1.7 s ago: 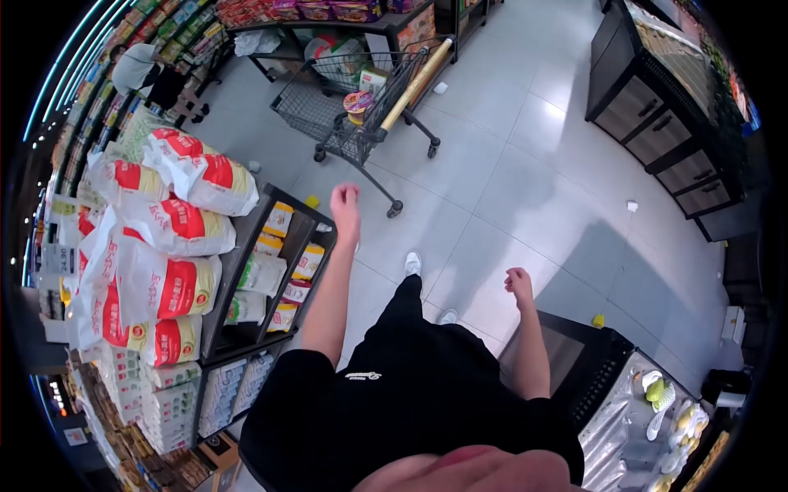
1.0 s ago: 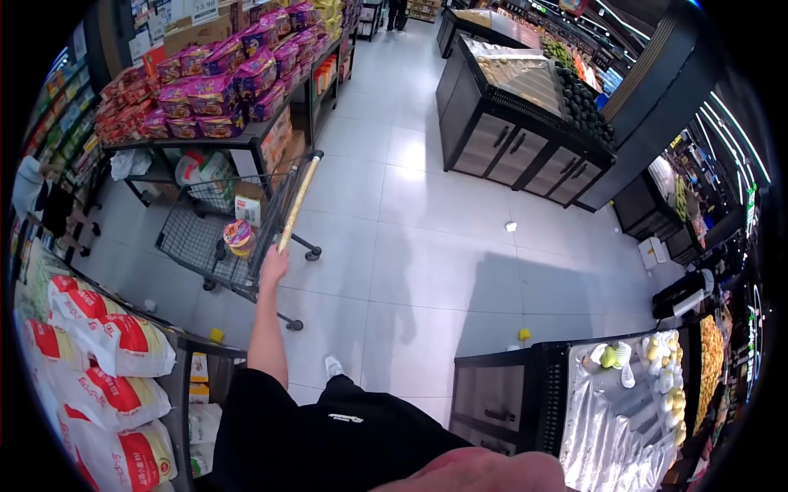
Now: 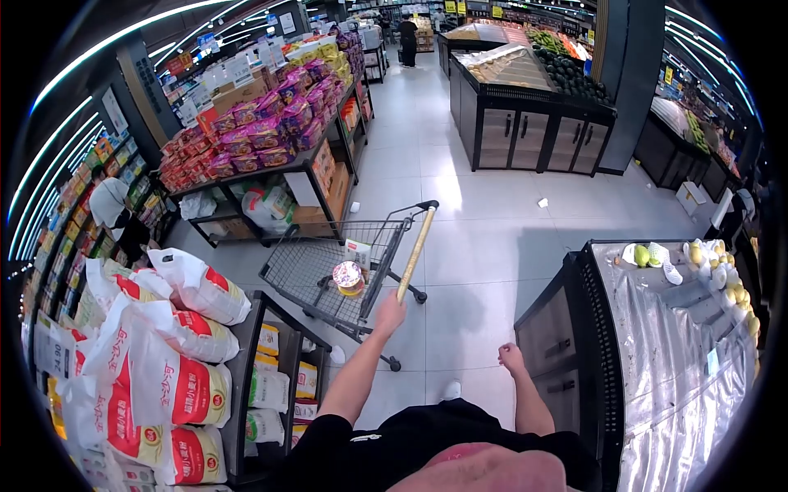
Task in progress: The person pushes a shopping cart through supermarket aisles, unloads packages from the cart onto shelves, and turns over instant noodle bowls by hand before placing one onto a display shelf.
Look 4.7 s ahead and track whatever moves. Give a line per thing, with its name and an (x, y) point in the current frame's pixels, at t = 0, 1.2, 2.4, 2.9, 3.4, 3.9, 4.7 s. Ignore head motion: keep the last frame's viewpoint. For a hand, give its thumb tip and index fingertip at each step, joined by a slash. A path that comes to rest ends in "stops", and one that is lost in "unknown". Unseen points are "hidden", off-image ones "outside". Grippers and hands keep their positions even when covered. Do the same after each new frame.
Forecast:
wire shopping cart with yellow handle: (345, 271) (418, 417) (427, 452) (408, 375) (409, 300) (422, 272) (458, 220)
purple instant noodle bowl: (347, 276) (415, 429) (436, 458) (413, 381) (411, 307) (425, 281) (463, 228)
left hand: (403, 302)/(396, 291) (400, 472)/(391, 458) (356, 482)/(352, 477) (351, 417)/(347, 415) (357, 352)/(356, 349) (373, 330)/(370, 329) (417, 294)/(409, 291)
right hand: (500, 349)/(499, 349) (512, 448)/(512, 425) (489, 486)/(488, 479) (486, 419)/(486, 415) (483, 354)/(483, 352) (492, 333)/(490, 329) (515, 271)/(514, 268)

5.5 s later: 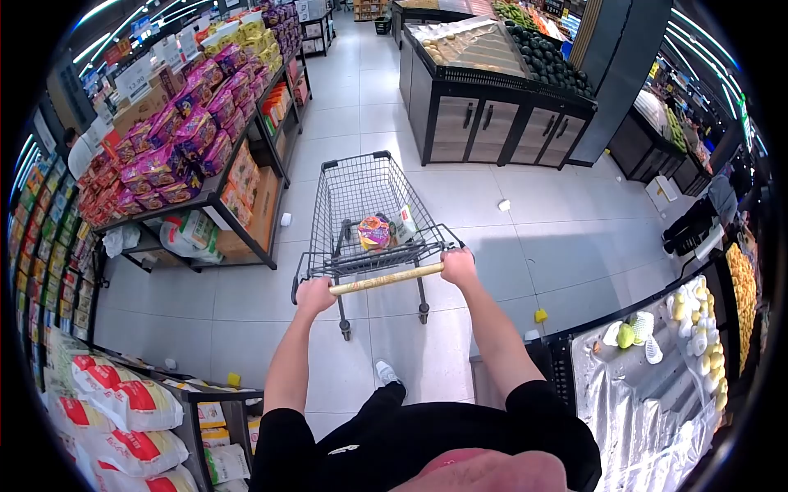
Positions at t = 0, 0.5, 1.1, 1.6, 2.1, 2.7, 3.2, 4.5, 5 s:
wire shopping cart with yellow handle: (369, 221) (375, 212) (364, 174) (356, 166) (337, 143) (337, 134) (336, 147) (312, 198) (299, 203)
purple instant noodle bowl: (374, 231) (372, 201) (366, 149) (360, 129) (332, 110) (313, 106) (322, 113) (290, 162) (262, 177)
left hand: (332, 295)/(330, 290) (334, 267)/(333, 265) (333, 195)/(333, 193) (325, 172)/(324, 170) (303, 140)/(302, 138) (296, 128)/(297, 127) (302, 139)/(303, 138) (262, 215)/(262, 210) (241, 228)/(242, 222)
right hand: (447, 267)/(446, 265) (447, 248)/(449, 247) (427, 180)/(427, 180) (409, 158)/(411, 160) (376, 131)/(379, 132) (359, 112)/(361, 111) (372, 128)/(375, 127) (348, 198)/(349, 197) (316, 168)/(319, 180)

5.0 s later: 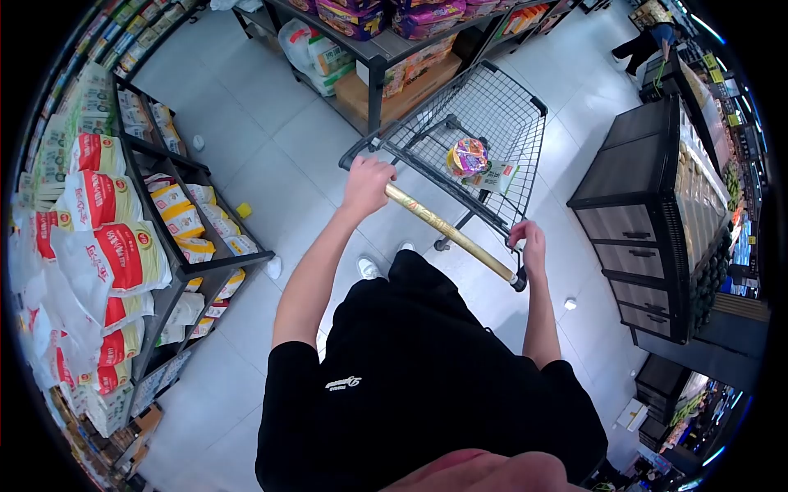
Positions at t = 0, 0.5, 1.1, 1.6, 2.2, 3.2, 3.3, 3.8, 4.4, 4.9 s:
wire shopping cart with yellow handle: (458, 150) (461, 140) (465, 135) (466, 129) (451, 136) stops
purple instant noodle bowl: (468, 156) (477, 126) (466, 160) (501, 123) (298, 134) (241, 40) (253, 18) outside outside outside
left hand: (383, 183)/(390, 181) (383, 183)/(392, 180) (382, 184)/(392, 179) (388, 188)/(400, 174) (245, 125)/(292, 111) (210, 59)/(246, 45) (224, 36)/(252, 28) outside outside outside
right hand: (526, 222)/(512, 232) (485, 167)/(486, 172) (472, 163)/(467, 166) (513, 125)/(509, 125) (315, 112)/(297, 88) (236, 22)/(247, 3) (248, 3)/outside outside outside outside

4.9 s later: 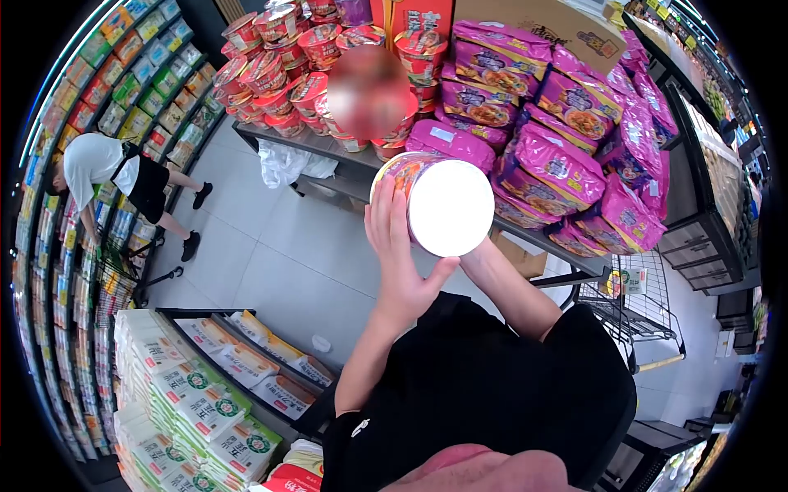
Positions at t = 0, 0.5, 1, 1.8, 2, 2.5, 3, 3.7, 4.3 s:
purple instant noodle bowl: (433, 202) (349, 90) (346, 72) (181, 96) (167, 99) (170, 74) (177, 60) (175, 60) (214, 26)
left hand: (460, 255)/(397, 188) (340, 102)/(310, 66) (333, 91)/(345, 49) (171, 111)/(159, 95) (157, 108)/(149, 93) (154, 73)/(162, 66) (164, 59)/(172, 41) (170, 49)/(179, 41) (215, 9)/(222, 12)
right hand: (459, 180)/(428, 173) (390, 85)/(362, 82) (386, 70)/(362, 68) (201, 76)/(212, 71) (180, 85)/(192, 77) (171, 78)/(194, 63) (188, 61)/(199, 55) (181, 60)/(190, 57) (216, 32)/(226, 31)

